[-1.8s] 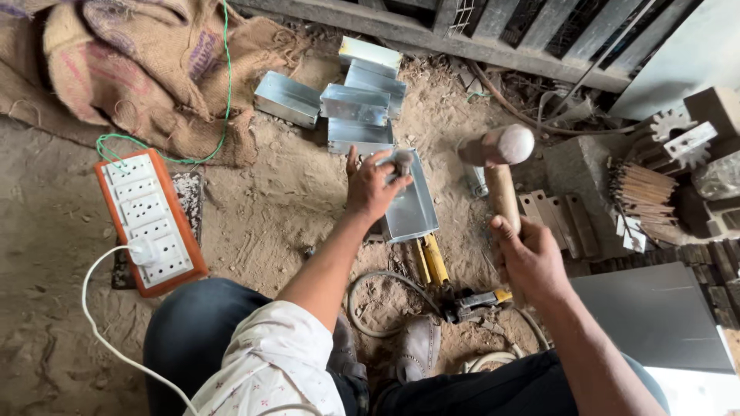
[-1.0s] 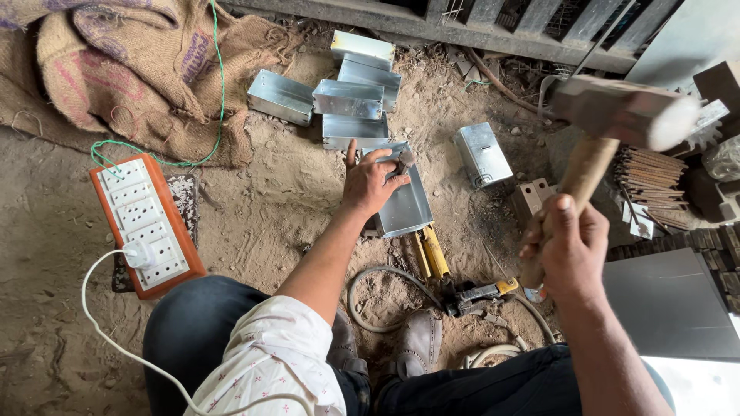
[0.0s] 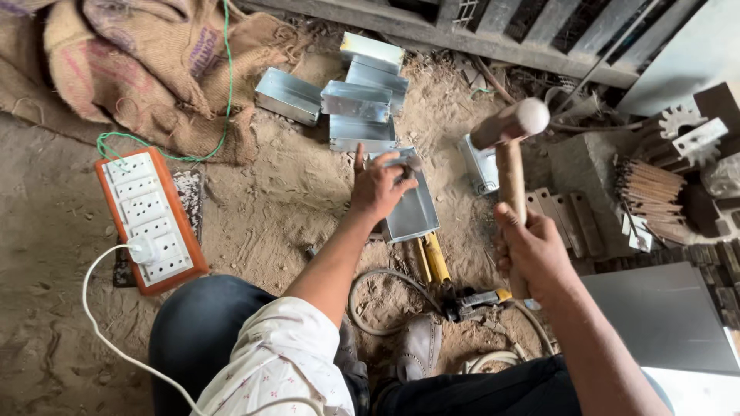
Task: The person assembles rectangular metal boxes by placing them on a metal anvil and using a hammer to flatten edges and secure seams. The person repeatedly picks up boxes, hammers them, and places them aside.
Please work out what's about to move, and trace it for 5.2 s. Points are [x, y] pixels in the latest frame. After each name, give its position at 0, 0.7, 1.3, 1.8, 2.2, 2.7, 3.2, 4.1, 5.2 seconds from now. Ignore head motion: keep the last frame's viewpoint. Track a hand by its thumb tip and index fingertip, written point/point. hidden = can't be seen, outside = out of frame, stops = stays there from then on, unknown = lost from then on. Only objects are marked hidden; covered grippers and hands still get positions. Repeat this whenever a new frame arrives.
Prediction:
wooden-handled hammer: [510, 173] [670, 144] [499, 170] [530, 176] [531, 174] [444, 184] [484, 218] [398, 305] [402, 316]
steel chisel: [407, 172] [408, 173] [405, 163] [402, 159] [408, 172] [400, 175] [370, 134] [354, 283] [354, 283]
left hand: [419, 182]/[409, 176] [413, 188]/[403, 181] [415, 174]/[407, 170] [412, 171]/[405, 167] [415, 186]/[405, 178] [411, 186]/[400, 177] [374, 147]/[366, 160] [365, 241]/[361, 224] [389, 242]/[370, 254]
right hand: [501, 208]/[504, 228] [641, 188]/[593, 212] [507, 210]/[496, 234] [531, 212]/[517, 233] [536, 214]/[520, 235] [459, 210]/[458, 237] [500, 263]/[506, 279] [419, 324]/[432, 321] [415, 279]/[419, 241]

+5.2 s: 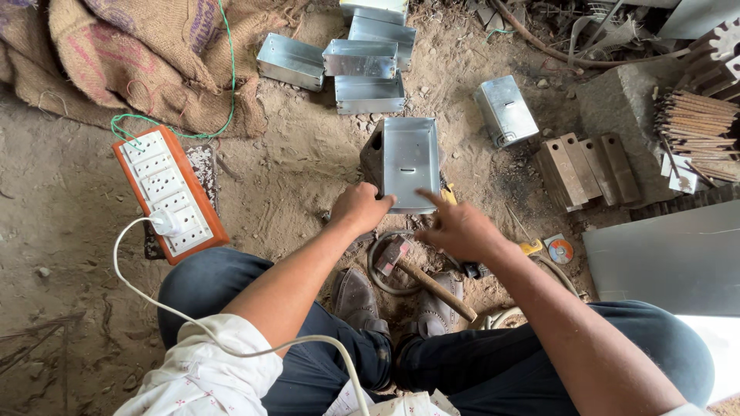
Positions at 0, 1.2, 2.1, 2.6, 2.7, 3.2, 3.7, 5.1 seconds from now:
sheet metal box with slot: [410, 164] [430, 163] [421, 151] [418, 166] [411, 166] [517, 146] [495, 80] [495, 80]
left hand: [394, 198]/[377, 212] [379, 155]/[356, 127] [394, 152]/[390, 137] [399, 161]/[393, 158] [399, 165]/[394, 166] [414, 204]/[407, 178] [405, 223]/[403, 198] [453, 206]/[431, 200]
right hand: [421, 232]/[424, 194] [428, 219]/[488, 135] [477, 151]/[464, 137] [438, 186]/[458, 155] [413, 216]/[460, 148] [509, 142]/[541, 135] [508, 145]/[507, 126] [411, 264]/[398, 223]

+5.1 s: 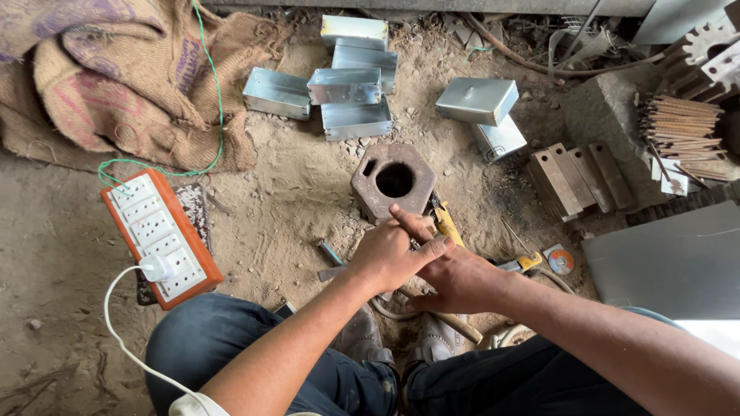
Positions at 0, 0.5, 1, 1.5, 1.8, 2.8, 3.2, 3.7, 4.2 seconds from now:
open sheet metal box: [345, 87] [345, 87] [345, 87] [345, 87] [345, 87] [334, 93] [342, 96] [405, 174] [411, 212]
left hand: [446, 241]/[424, 234] [410, 205]/[409, 189] [388, 206]/[404, 197] [377, 205]/[391, 179] [362, 194]/[369, 195] [364, 200]/[362, 192] [363, 195]/[361, 188] [384, 206]/[386, 139] [374, 210]/[388, 181]
right hand: [408, 302]/[392, 261] [415, 292]/[407, 263] [418, 291]/[409, 262] [422, 287]/[413, 260] [416, 288]/[406, 263] [363, 121]/[370, 87] [371, 103]/[380, 101] [462, 182]/[461, 188] [444, 237]/[450, 200]

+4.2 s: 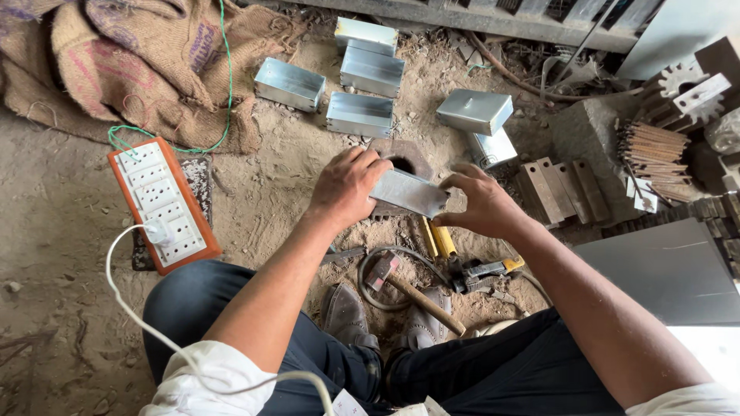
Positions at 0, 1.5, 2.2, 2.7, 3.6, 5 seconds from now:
open sheet metal box: [407, 192] [404, 164] [417, 172] [422, 179] [413, 172] [408, 161]
left hand: [369, 194]/[385, 166] [378, 193]/[373, 152] [382, 197]/[384, 152] [386, 176]/[397, 158] [384, 191]/[379, 147] [381, 175]/[376, 134]
right hand: [435, 223]/[443, 189] [436, 192]/[442, 152] [443, 197]/[431, 166] [437, 188]/[439, 159] [439, 180]/[427, 162] [436, 186]/[436, 146]

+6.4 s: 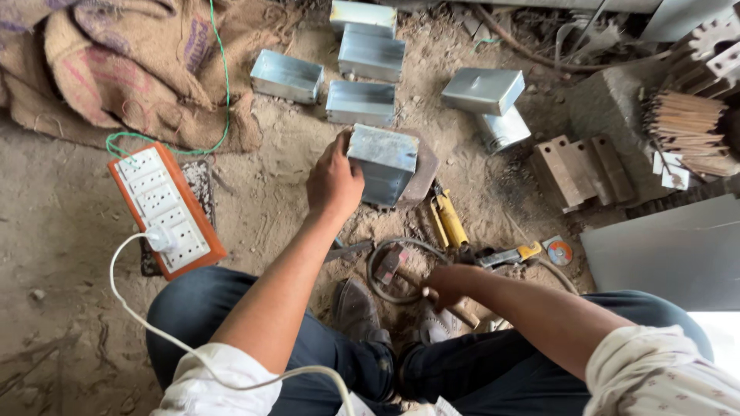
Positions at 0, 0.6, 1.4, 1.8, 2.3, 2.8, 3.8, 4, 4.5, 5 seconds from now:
wooden-handled hammer: [419, 284] [413, 279] [527, 144] [503, 155] [462, 167] [471, 152] [469, 155] [459, 166] [478, 157] [481, 145]
open sheet metal box: [382, 165] [380, 165] [383, 161] [384, 158] [386, 161] [388, 159] [386, 159] [385, 160] [395, 158] [433, 148]
left hand: [351, 166]/[340, 133] [354, 162]/[338, 130] [348, 156]/[347, 142] [351, 154]/[349, 146] [355, 157]/[353, 143] [354, 159]/[351, 144] [354, 157]/[351, 141] [354, 157]/[351, 139] [366, 156]/[362, 149] [406, 158]/[399, 140]
right hand: [434, 317]/[416, 291] [408, 293]/[396, 269] [512, 156]/[504, 162] [479, 160]/[477, 170] [451, 171]/[454, 173] [453, 158]/[456, 161] [452, 163]/[455, 157] [446, 173]/[458, 175] [461, 164]/[465, 167] [462, 152]/[460, 149]

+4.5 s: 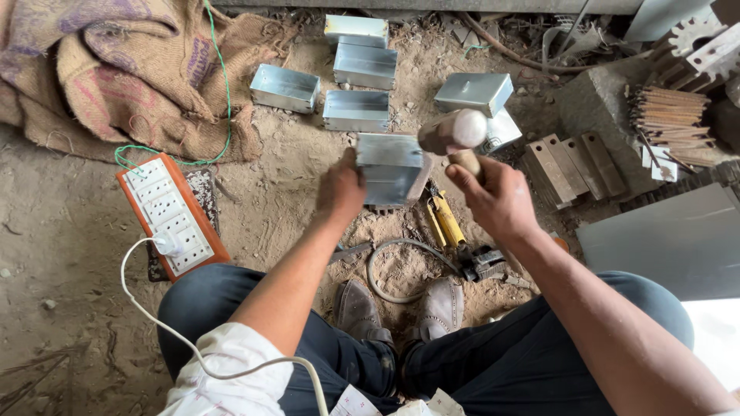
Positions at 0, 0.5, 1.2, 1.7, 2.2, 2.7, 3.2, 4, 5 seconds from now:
wooden-handled hammer: [466, 164] [467, 152] [443, 142] [431, 147] [431, 132] [471, 131] [483, 133] [497, 125] [451, 156]
open sheet metal box: [388, 169] [425, 159] [422, 165] [424, 171] [424, 165] [413, 156] [362, 157] [384, 125] [381, 141]
left hand: [360, 168]/[357, 161] [399, 169]/[391, 152] [402, 170]/[390, 153] [406, 173]/[394, 154] [406, 173]/[396, 157] [386, 164]/[382, 154] [365, 165]/[348, 178] [396, 169]/[385, 173] [403, 170]/[392, 180]
right hand: [450, 171]/[455, 175] [449, 159]/[447, 157] [428, 156]/[438, 164] [420, 155]/[442, 170] [419, 146]/[437, 159] [456, 136]/[459, 158] [469, 134]/[469, 160] [482, 129]/[478, 156] [437, 164]/[444, 174]

